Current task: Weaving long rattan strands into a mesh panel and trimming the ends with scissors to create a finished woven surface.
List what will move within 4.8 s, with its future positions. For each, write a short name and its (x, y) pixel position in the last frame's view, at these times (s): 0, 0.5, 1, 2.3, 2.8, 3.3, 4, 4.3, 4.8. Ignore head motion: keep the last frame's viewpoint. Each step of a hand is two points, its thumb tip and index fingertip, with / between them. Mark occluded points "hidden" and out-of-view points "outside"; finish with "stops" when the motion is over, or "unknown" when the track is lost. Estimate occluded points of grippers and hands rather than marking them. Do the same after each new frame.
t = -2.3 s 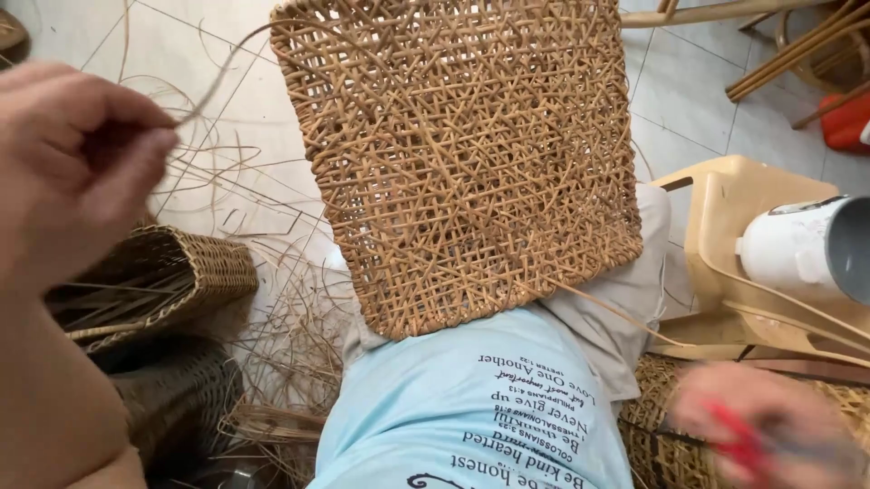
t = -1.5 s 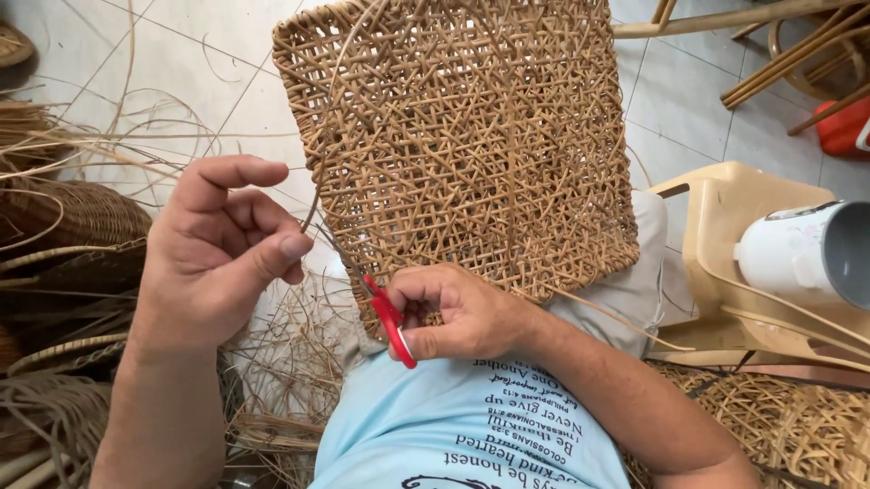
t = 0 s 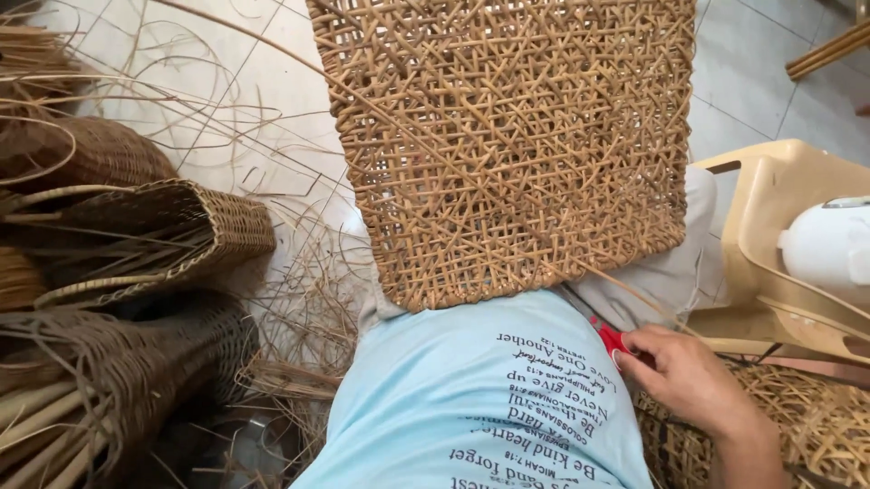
woven rattan mesh panel: (510, 136) (488, 149) (473, 158) stops
red-handled scissors: (598, 326) (592, 334) (608, 342) (642, 334) stops
long rattan strand: hidden hidden (415, 137) (506, 329) (523, 337) (716, 343) (706, 318) (702, 312) (698, 309)
right hand: (625, 362)/(627, 364) (625, 365)/(622, 353) (639, 362)/(640, 335) (650, 337)/(620, 266) (593, 384)/(582, 374) (562, 365)/(563, 348) (544, 363)/(559, 363) (544, 360)/(574, 376) (542, 356)/(586, 380)

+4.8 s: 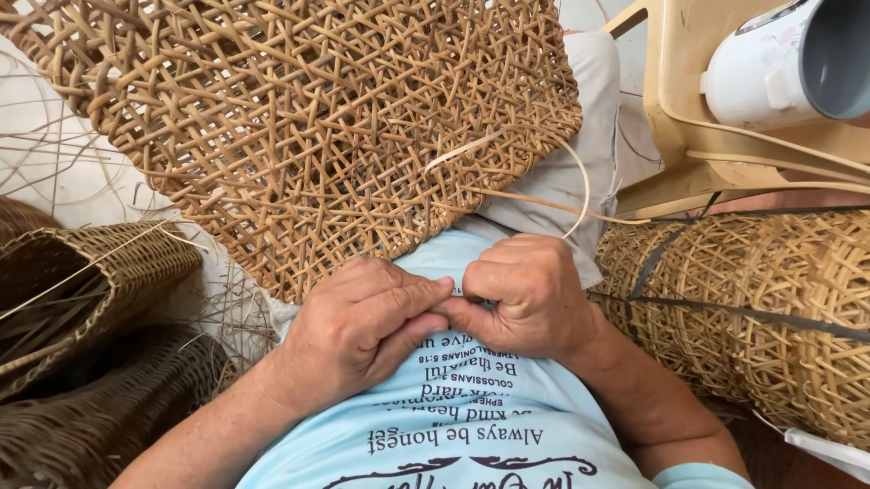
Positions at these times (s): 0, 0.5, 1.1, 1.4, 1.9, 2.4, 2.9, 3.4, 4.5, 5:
long rattan strand: (586, 190) (651, 148) (699, 202) (709, 210) (738, 217) (683, 194) (675, 223) (657, 244) (644, 266) (670, 138)
left hand: (441, 321)/(446, 287) (419, 326)/(433, 296) (378, 302)/(408, 285) (381, 288)/(412, 268) (417, 230)/(404, 142) (446, 262)/(463, 203) (447, 270)/(466, 226) (450, 271)/(455, 241) stops
right hand: (439, 300)/(492, 309) (466, 326)/(489, 299) (481, 351)/(455, 333) (470, 329)/(447, 314) (543, 215)/(521, 200) (470, 177)/(452, 171) (459, 198)/(439, 184) (459, 206)/(431, 192) (431, 211)/(419, 199) (485, 165)/(458, 163)

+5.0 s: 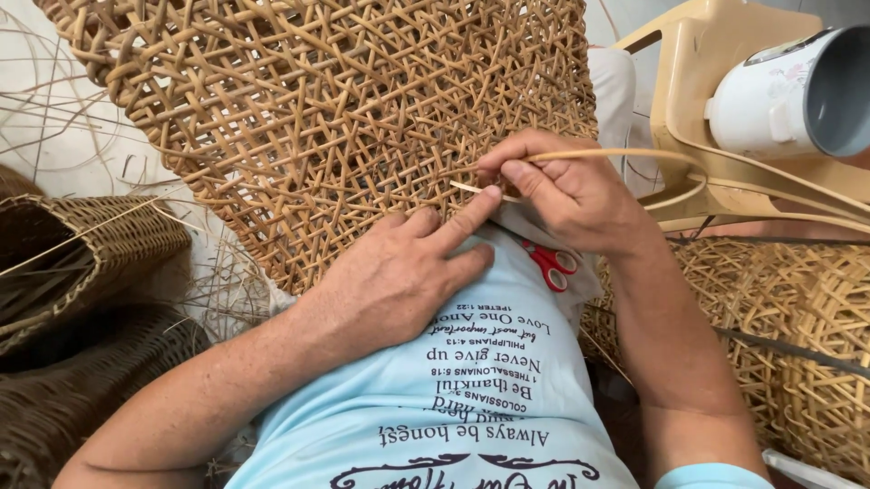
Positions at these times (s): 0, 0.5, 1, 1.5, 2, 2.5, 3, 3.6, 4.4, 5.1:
woven rattan mesh panel: (347, 101) (351, 94) (346, 92) (348, 89) (350, 82) (345, 68) (334, 62) (345, 60) (360, 64) (379, 61)
long rattan strand: (693, 166) (672, 157) (669, 158) (656, 128) (702, 135) (656, 202) (601, 191) (599, 208) (603, 250) (530, 187)
left hand: (462, 273)/(472, 251) (406, 208)/(417, 176) (432, 190)/(417, 181) (430, 181)/(414, 179) (429, 181)/(409, 184) (411, 172)/(401, 172) (155, 133)/(161, 147) (408, 199)/(360, 189) (442, 218)/(409, 222) (376, 85)/(321, 109)
right hand: (510, 175)/(484, 170) (506, 168)/(483, 162) (499, 172)/(475, 163) (468, 380)/(457, 278) (452, 224)/(485, 150) (440, 185)/(442, 166) (445, 187)/(447, 171) (447, 187)/(447, 171) (451, 185)/(449, 171) (455, 182)/(459, 179)

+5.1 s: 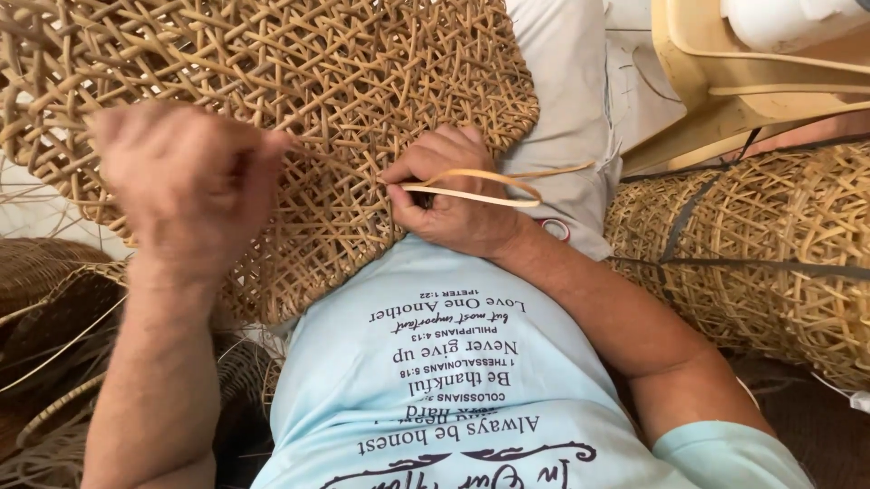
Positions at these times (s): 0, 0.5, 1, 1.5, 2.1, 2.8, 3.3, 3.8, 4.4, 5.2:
woven rattan mesh panel: (265, 102) (262, 100) (262, 96) (256, 99) (276, 100) (304, 100) (297, 91) (277, 104) stops
long rattan strand: (469, 174) (199, 151) (185, 179) (178, 146) (247, 178) (247, 179) (241, 178) (114, 207) (223, 256) (487, 213)
right hand: (397, 188)/(396, 185) (388, 191)/(387, 181) (392, 186)/(388, 185) (431, 162)/(411, 152) (396, 186)/(405, 178) (476, 205)/(479, 181) (490, 200)/(471, 172) (417, 187)/(388, 166) (425, 222)/(366, 234) (374, 219)/(369, 228)

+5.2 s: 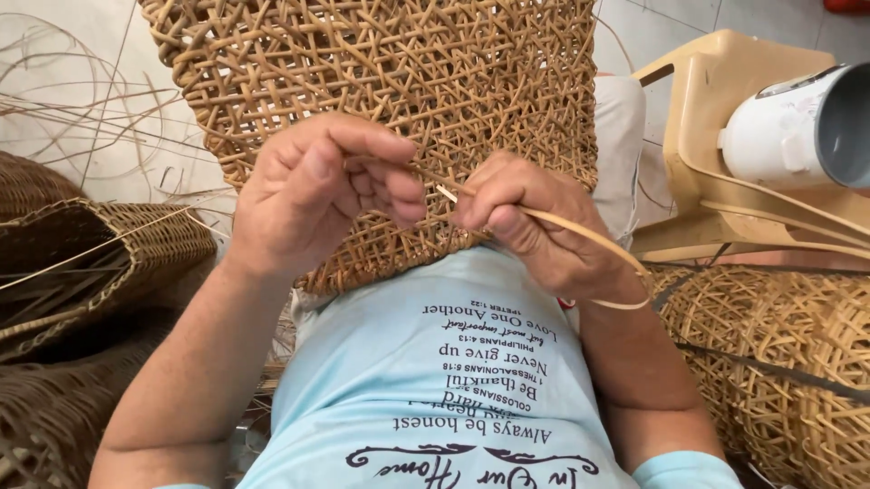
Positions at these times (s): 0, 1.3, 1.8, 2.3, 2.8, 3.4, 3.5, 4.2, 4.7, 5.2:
woven rattan mesh panel: (381, 95) (383, 108) (383, 109) (384, 109) (384, 108) (381, 102) (380, 100) (386, 91) (383, 89) (388, 79)
long rattan strand: (605, 244) (580, 314) (555, 327) (645, 204) (648, 210) (640, 215) (639, 216) (604, 215) (566, 248) (562, 269)
left hand: (331, 151)/(399, 149) (456, 292)/(469, 258) (458, 291)/(462, 270) (458, 290)/(463, 270) (456, 290)/(470, 266) (435, 233)/(454, 208) (407, 197)/(410, 171) (413, 201)/(415, 182) (407, 196)/(411, 178) (411, 193)/(404, 177)
right hand: (487, 221)/(471, 227) (508, 198)/(497, 177) (486, 215)/(475, 187) (502, 179)/(481, 168) (499, 183)/(480, 177) (496, 183)/(475, 180) (496, 180)/(476, 179) (498, 177)/(482, 175) (487, 183)/(474, 175) (487, 187)/(473, 177)

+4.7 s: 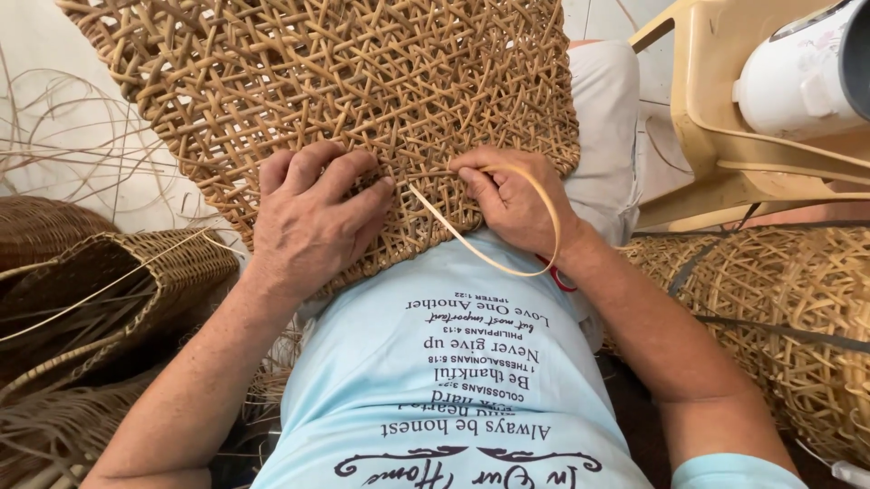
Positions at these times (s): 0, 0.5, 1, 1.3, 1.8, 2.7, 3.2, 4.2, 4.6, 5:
woven rattan mesh panel: (340, 98) (340, 87) (343, 87) (342, 80) (338, 95) (338, 95) (338, 95) (341, 103) stops
long rattan strand: (556, 231) (553, 253) (555, 254) (584, 226) (662, 231) (631, 284) (596, 306) (541, 332) (538, 346) (622, 207)
left hand: (387, 199)/(387, 180) (389, 196)/(379, 181) (391, 192)/(386, 177) (386, 196)/(391, 177) (409, 181)/(432, 150) (410, 222)/(419, 207) (404, 230)/(387, 158) (439, 270)/(455, 221) (435, 269)/(444, 227) (437, 268)/(458, 221)
right hand: (468, 175)/(453, 169) (467, 179)/(451, 171) (471, 169)/(456, 162) (485, 160)/(467, 153) (503, 149)/(489, 135) (481, 186)/(468, 175) (483, 188)/(476, 170) (477, 207)/(462, 182) (451, 214)/(439, 193) (482, 175)/(461, 165)

